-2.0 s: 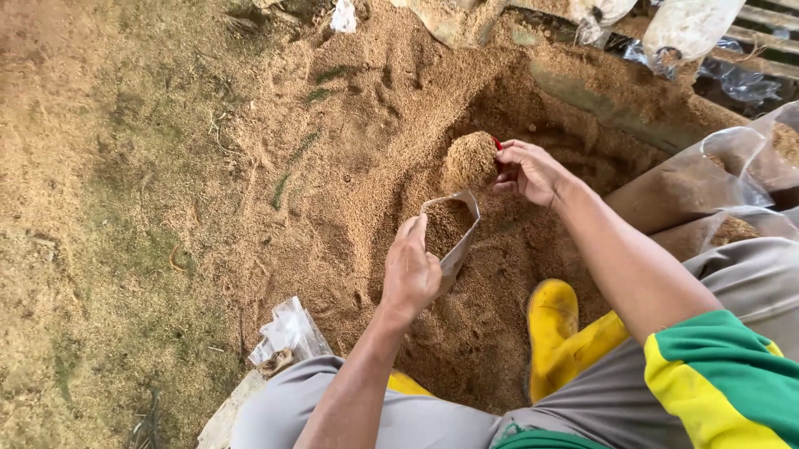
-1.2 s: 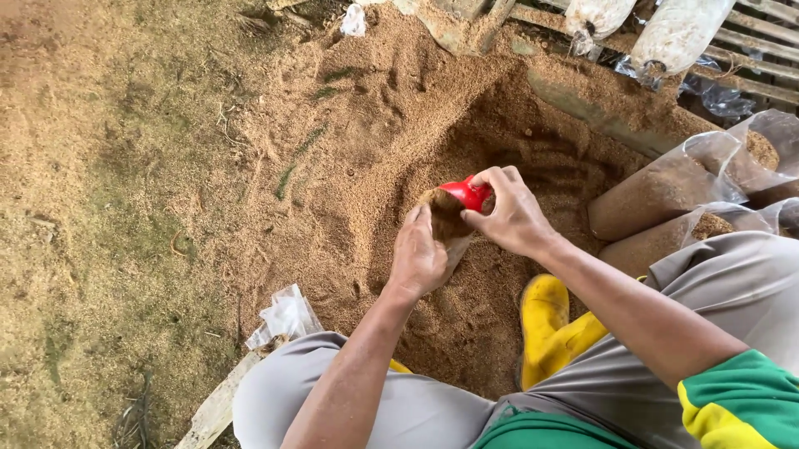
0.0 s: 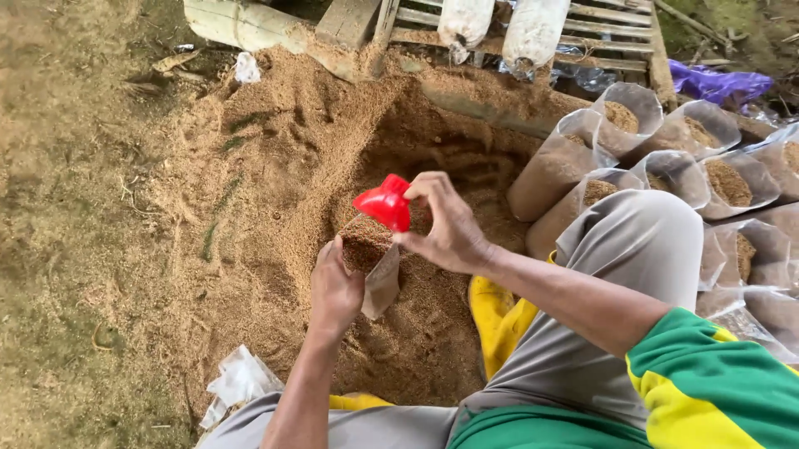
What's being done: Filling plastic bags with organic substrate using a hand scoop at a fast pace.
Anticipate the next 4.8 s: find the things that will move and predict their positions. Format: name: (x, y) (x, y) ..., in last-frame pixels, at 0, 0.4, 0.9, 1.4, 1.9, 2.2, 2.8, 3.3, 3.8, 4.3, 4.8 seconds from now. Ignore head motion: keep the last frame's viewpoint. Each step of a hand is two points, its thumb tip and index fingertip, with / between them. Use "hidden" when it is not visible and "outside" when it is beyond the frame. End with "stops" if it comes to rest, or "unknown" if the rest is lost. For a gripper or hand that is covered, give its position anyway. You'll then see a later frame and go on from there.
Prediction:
red plastic scoop: (383, 203) (575, 88) (580, 138) stops
clear plastic bag of substrate: (373, 264) (373, 259) (374, 258) (372, 258) (417, 204) (492, 134) (453, 186) (453, 186) (448, 206) (470, 192) (466, 195)
left hand: (353, 283)/(340, 238) (351, 279)/(335, 238) (356, 275)/(333, 227) (353, 279)/(355, 288) (381, 232)/(388, 246) (448, 142)/(440, 160) (311, 240)/(299, 273) (311, 254)/(298, 272) (313, 264)/(300, 278) (317, 272)/(304, 283) (320, 267)/(309, 277)
right hand: (394, 234)/(408, 196) (585, 94)/(611, 84) (587, 95)/(589, 88) (388, 217)/(402, 223) (464, 172)/(472, 189) (551, 80)/(555, 86) (521, 132)/(529, 149) (481, 170)/(472, 155) (461, 211)/(473, 188) (483, 166)/(496, 172) (499, 195)/(506, 199)

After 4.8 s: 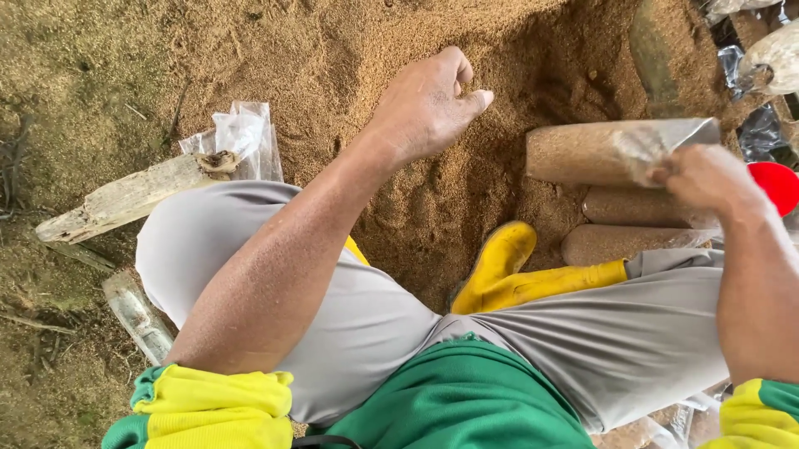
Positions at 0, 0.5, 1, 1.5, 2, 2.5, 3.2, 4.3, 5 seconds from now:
clear plastic bag of substrate: (618, 152) (620, 146) (607, 160) (600, 165) (605, 156) (588, 164) (566, 178) (582, 149) (548, 184)
left hand: (488, 94)/(466, 94) (483, 80)/(463, 75) (483, 38)/(466, 46) outside/(453, 25) outside/(457, 21) (472, 3)/(466, 22) (486, 15)/(475, 30) (491, 28)/(480, 41) (551, 183)/(504, 148)
right hand: (662, 180)/(658, 188) (658, 170)/(661, 178) (634, 188)/(632, 193) (628, 185)/(629, 187) (628, 194)/(628, 181) (639, 159)/(638, 162) (625, 186)/(618, 189) (642, 151)/(640, 150) (596, 168)/(591, 172)

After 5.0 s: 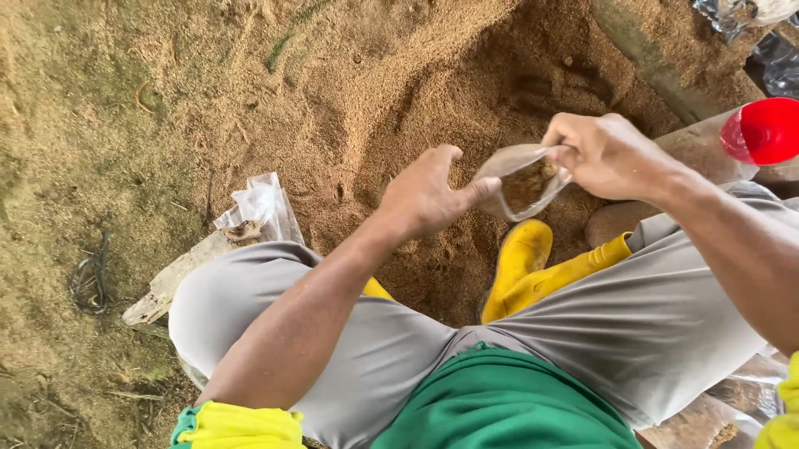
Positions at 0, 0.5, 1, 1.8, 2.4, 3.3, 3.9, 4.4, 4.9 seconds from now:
clear plastic bag of substrate: (524, 180) (468, 190) (458, 179) (469, 212) (467, 196) (468, 207) (472, 209) (464, 205) (472, 202)
left hand: (499, 183)/(460, 161) (435, 187)/(426, 188) (434, 180)/(421, 187) (460, 225)/(443, 220) (464, 218)/(452, 213) (447, 203)/(428, 194) (442, 203)/(429, 214) (427, 208)/(427, 220) (436, 201)/(429, 213)
right hand: (556, 155)/(553, 160) (503, 177)/(497, 169) (494, 172)/(483, 166) (494, 201)/(492, 181) (497, 179)/(504, 180) (502, 196)/(511, 206) (503, 205)/(516, 211) (494, 200)/(513, 211) (504, 198)/(523, 211)

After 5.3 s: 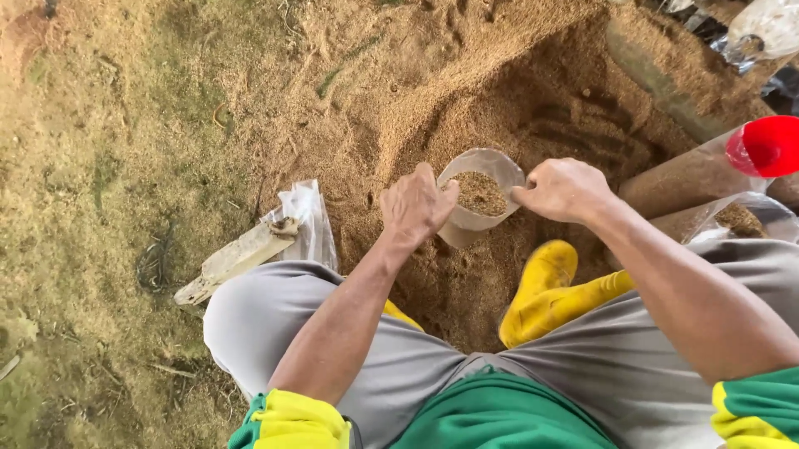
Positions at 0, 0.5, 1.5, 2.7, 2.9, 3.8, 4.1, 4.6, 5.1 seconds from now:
clear plastic bag of substrate: (478, 197) (479, 202) (481, 203) (478, 203) (486, 192) (476, 197) (475, 203) (567, 130) (658, 122)
left hand: (443, 189)/(437, 198) (451, 214)/(439, 223) (457, 200)/(444, 219) (451, 200)/(445, 207) (452, 179)/(446, 182) (449, 172)/(437, 174) (462, 208)/(452, 216) (484, 183)/(474, 188) (488, 191)/(479, 190)
right hand: (517, 199)/(531, 214) (509, 198)/(522, 209) (508, 189)/(529, 204) (510, 198)/(525, 224) (515, 184)/(529, 215) (511, 191)/(529, 211) (511, 192)/(512, 206) (617, 114)/(603, 123) (682, 143)/(694, 136)

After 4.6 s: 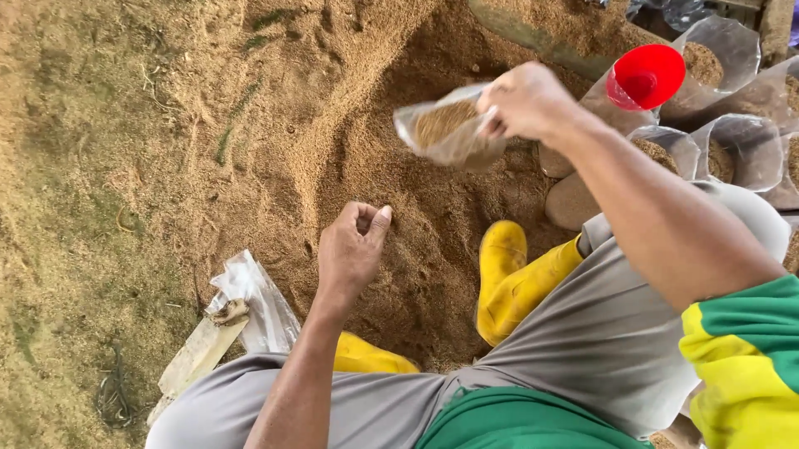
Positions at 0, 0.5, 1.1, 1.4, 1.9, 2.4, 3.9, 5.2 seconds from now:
red plastic scoop: (645, 77) (645, 77) (645, 77) (645, 77) (630, 86) (493, 156) (401, 143) (565, 56)
clear plastic bag of substrate: (452, 128) (540, 82) stops
left hand: (387, 217)/(381, 223) (396, 220)/(387, 222) (396, 224)/(384, 220) (394, 226)/(383, 221) (383, 231)/(374, 225) (317, 205)/(309, 197) (318, 220)/(306, 210) (344, 232)/(328, 217)
right hand: (485, 105)/(477, 116) (566, 100)/(576, 88) (596, 51)/(596, 45) (661, 59)/(644, 49) (672, 89)/(661, 100) (506, 146)/(498, 149) (402, 159)/(410, 156) (597, 34)/(594, 56)

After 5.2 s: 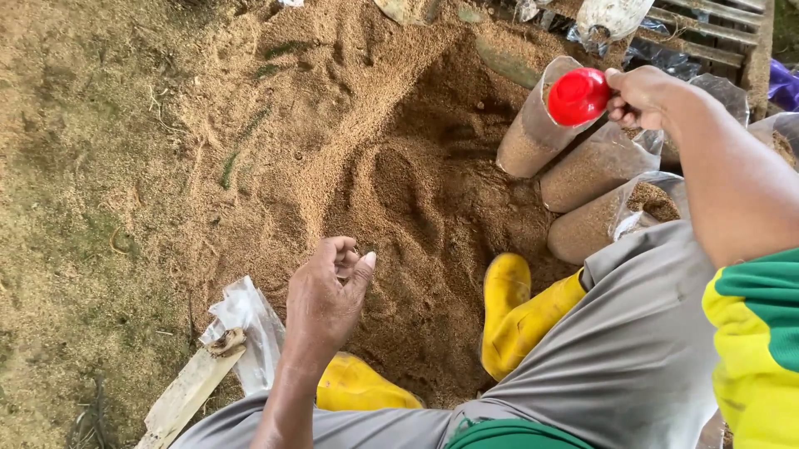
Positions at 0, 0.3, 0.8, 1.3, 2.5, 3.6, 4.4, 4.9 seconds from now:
red plastic scoop: (577, 97) (578, 56) (397, 249) (378, 196) (493, 75) (584, 66) (431, 244) (423, 188)
left hand: (373, 261)/(354, 245) (377, 257)/(361, 244) (348, 256)/(334, 247) (343, 264)/(329, 252) (378, 266)/(361, 251) (379, 268)/(364, 257) (367, 270)/(354, 260) (380, 276)/(365, 260)
right hand: (608, 79)/(605, 99) (608, 57)/(598, 66) (408, 242)/(407, 238) (383, 189)/(387, 190) (509, 87)/(525, 90) (616, 52)/(607, 73) (430, 234)/(436, 231) (426, 178)/(427, 181)

